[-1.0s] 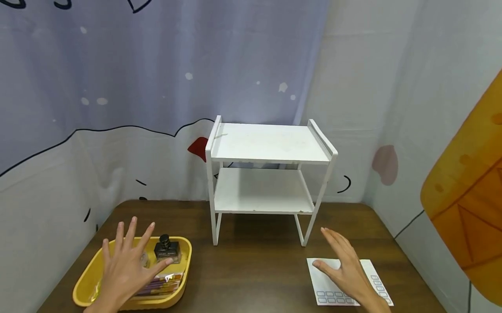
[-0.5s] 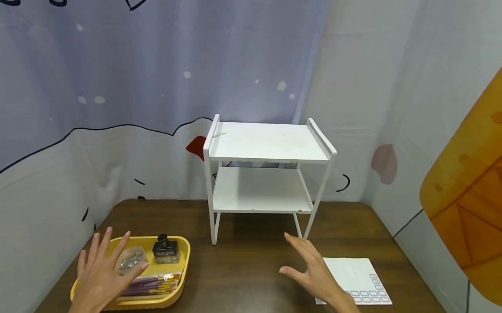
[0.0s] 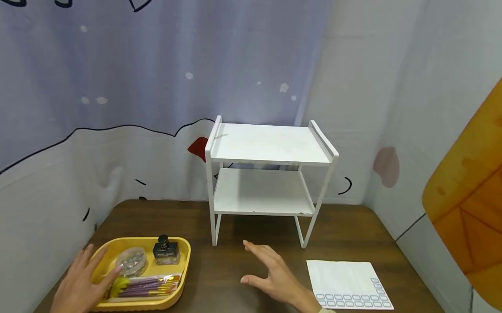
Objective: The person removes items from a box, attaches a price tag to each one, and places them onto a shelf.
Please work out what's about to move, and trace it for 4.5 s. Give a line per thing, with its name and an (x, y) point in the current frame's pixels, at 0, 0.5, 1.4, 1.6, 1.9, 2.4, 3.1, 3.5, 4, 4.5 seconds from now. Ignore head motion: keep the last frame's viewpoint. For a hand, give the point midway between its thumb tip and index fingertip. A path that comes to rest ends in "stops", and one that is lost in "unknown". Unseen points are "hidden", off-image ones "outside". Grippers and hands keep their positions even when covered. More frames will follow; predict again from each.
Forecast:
pack of purple paintbrushes: (146, 287) (146, 287) (146, 287) (146, 287) (146, 287) (146, 287) (144, 287) (144, 286) (143, 273) (165, 261)
left hand: (113, 252) (109, 257) (107, 258) (105, 259) (101, 260) (99, 262) (100, 262) (99, 263) (96, 261) (95, 261)
right hand: (241, 258) (204, 263) (142, 277) (141, 284) (143, 287) (140, 286) (137, 285) (138, 279) (141, 263) (162, 255)

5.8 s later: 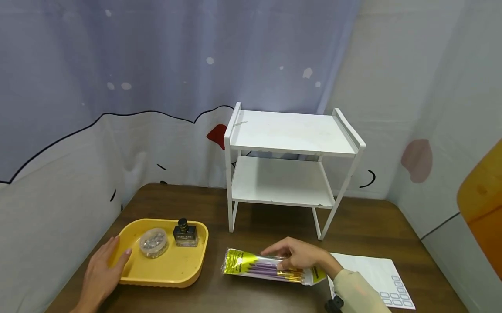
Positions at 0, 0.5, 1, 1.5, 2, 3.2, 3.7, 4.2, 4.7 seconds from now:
left hand: (123, 241) (123, 241) (123, 240) (123, 239) (130, 231) (299, 256) (324, 270) (335, 297) (335, 298)
right hand: (267, 259) (268, 265) (267, 261) (270, 258) (304, 250) (368, 268) (369, 269) (367, 267) (368, 272)

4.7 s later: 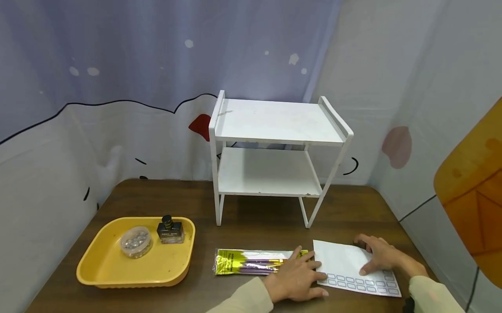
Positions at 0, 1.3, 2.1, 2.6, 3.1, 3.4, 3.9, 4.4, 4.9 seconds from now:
white sheet of price labels: (355, 268) (355, 272) (346, 243) (318, 258) (306, 259) (298, 250) (288, 240) (283, 240) (282, 241)
small blue-bordered price sticker: hidden (389, 288) (384, 257) (356, 267) (342, 266) (333, 251) (319, 234) (314, 236) (309, 238)
left hand: (324, 283) (323, 283) (313, 224) (313, 231) (297, 230) (286, 223) (272, 214) stops
right hand: (353, 256) (370, 256) (362, 222) (332, 231) (319, 231) (319, 222) (317, 223) (310, 227) (307, 229)

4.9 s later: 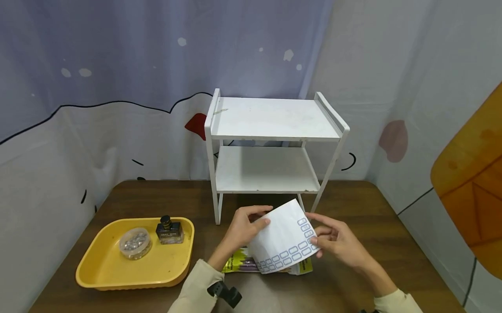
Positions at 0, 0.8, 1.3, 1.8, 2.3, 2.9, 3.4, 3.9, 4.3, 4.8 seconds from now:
white sheet of price labels: (281, 238) (279, 240) (280, 239) (286, 217) (290, 205) (285, 205) (278, 217) (282, 224) (284, 227) (291, 226)
small blue-bordered price sticker: (308, 234) (303, 233) (303, 232) (309, 218) (308, 208) (304, 210) (294, 228) (298, 242) (295, 244) (294, 237)
left hand: (268, 213) (279, 214) (282, 214) (271, 204) (276, 220) (268, 221) (264, 221) (269, 225) (271, 227) (281, 234)
right hand: (305, 226) (300, 226) (301, 223) (309, 211) (311, 202) (305, 204) (292, 218) (298, 221) stops

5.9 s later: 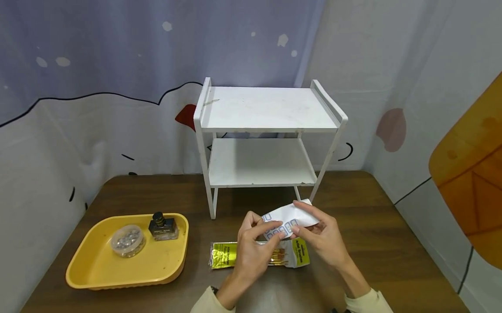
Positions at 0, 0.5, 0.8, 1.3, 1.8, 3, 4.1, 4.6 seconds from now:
white sheet of price labels: (288, 218) (284, 213) (283, 213) (285, 214) (296, 225) (356, 256) (359, 252) (358, 252)
small blue-bordered price sticker: (282, 230) (282, 230) (282, 230) (285, 234) (280, 234) (270, 233) (264, 240) (260, 244)
left hand: (281, 227) (279, 228) (280, 230) (282, 235) (275, 232) (264, 232) (260, 235) (256, 241)
right hand: (290, 215) (289, 215) (289, 215) (292, 215) (302, 219) (370, 248) (371, 234) (320, 225)

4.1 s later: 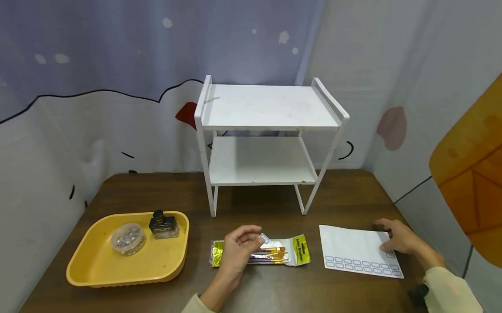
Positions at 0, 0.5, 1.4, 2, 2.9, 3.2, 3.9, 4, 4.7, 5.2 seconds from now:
small blue-bordered price sticker: (264, 238) (260, 243) (255, 247) stops
left hand: (260, 233) (256, 240) (250, 246) (250, 245) (249, 246) (249, 247) (252, 251) (252, 251) (250, 252) (248, 247)
right hand: (371, 233) (320, 223) (274, 246) (274, 250) stops

